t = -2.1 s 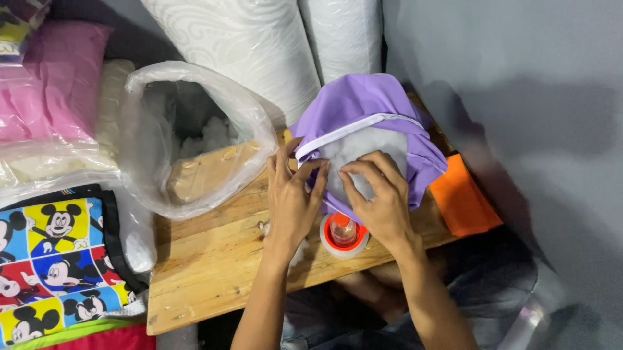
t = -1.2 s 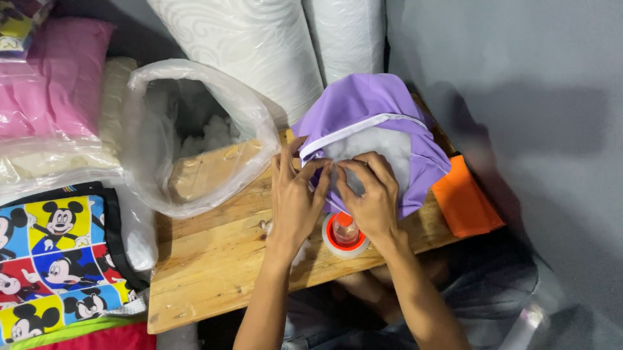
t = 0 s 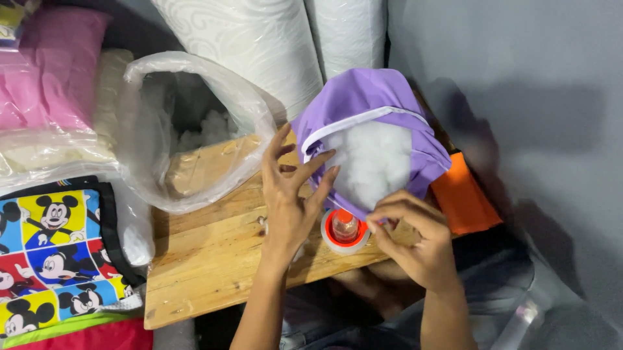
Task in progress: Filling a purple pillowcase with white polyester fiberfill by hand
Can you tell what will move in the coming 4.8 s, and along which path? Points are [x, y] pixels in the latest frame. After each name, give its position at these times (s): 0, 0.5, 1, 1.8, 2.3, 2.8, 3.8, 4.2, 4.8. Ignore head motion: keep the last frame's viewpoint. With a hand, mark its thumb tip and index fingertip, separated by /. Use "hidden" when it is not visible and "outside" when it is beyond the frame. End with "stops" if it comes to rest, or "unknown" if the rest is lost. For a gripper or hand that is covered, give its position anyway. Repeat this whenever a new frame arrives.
clump of white fiberfill: [297, 253] [297, 253] [281, 240] [252, 230] [248, 222] [257, 221] [235, 237] [255, 236] [266, 237]
left hand: [330, 169]/[327, 154] [272, 212]/[269, 208] [287, 236]/[274, 214] [285, 255]/[269, 215] [263, 238]/[265, 220] [276, 231]/[267, 212] [238, 222]/[241, 221] [257, 220]/[258, 220] [267, 220]/[265, 228]
right hand: [368, 222]/[367, 221] [353, 310]/[335, 309] [325, 287]/[322, 286] [275, 231]/[269, 221] [331, 239]/[334, 241] [356, 155]/[345, 135] [389, 170]/[400, 161] [351, 145]/[337, 133] [359, 174]/[348, 180]

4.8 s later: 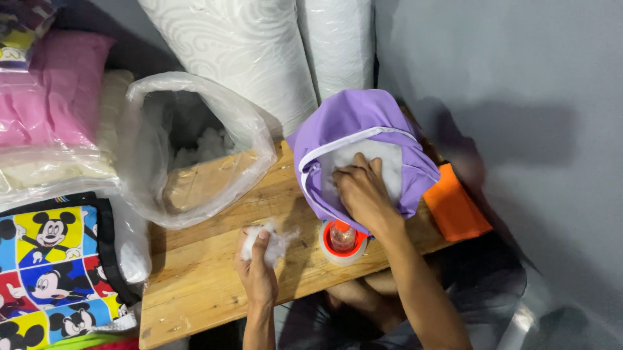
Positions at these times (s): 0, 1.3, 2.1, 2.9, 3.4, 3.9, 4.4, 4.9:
clump of white fiberfill: [265, 243] [313, 221] [274, 223] [310, 212] [310, 210] [249, 224] [276, 214] [316, 209]
left hand: [264, 232]/[261, 240] [314, 215]/[315, 216] [256, 220]/[264, 215] [313, 213]/[307, 208] [329, 213]/[311, 210] [261, 205]/[245, 209] [284, 219]/[275, 207] [327, 207]/[318, 203]
right hand: [350, 186]/[341, 192] [334, 217]/[330, 209] [336, 155]/[329, 146] [332, 216]/[330, 203] [322, 233]/[327, 194] [360, 190]/[363, 180] [337, 176]/[328, 165] [329, 219]/[323, 190]

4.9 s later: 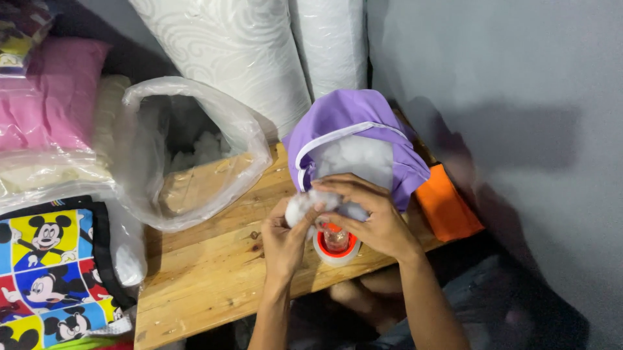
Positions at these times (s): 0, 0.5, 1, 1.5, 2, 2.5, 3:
clump of white fiberfill: [310, 206] [271, 213] [274, 215] [308, 201] [324, 199] hidden hidden
left hand: [321, 205]/[312, 201] [282, 198]/[286, 201] [258, 216]/[288, 196] [313, 211]/[296, 189] [305, 206]/[300, 196] [296, 213]/[321, 205] [302, 205]/[313, 187]
right hand: [322, 216]/[316, 187] [350, 195]/[350, 181] [335, 172]/[329, 170] [339, 194]/[335, 170] [342, 199]/[343, 192] [332, 158]/[324, 148] [332, 161]/[326, 154]

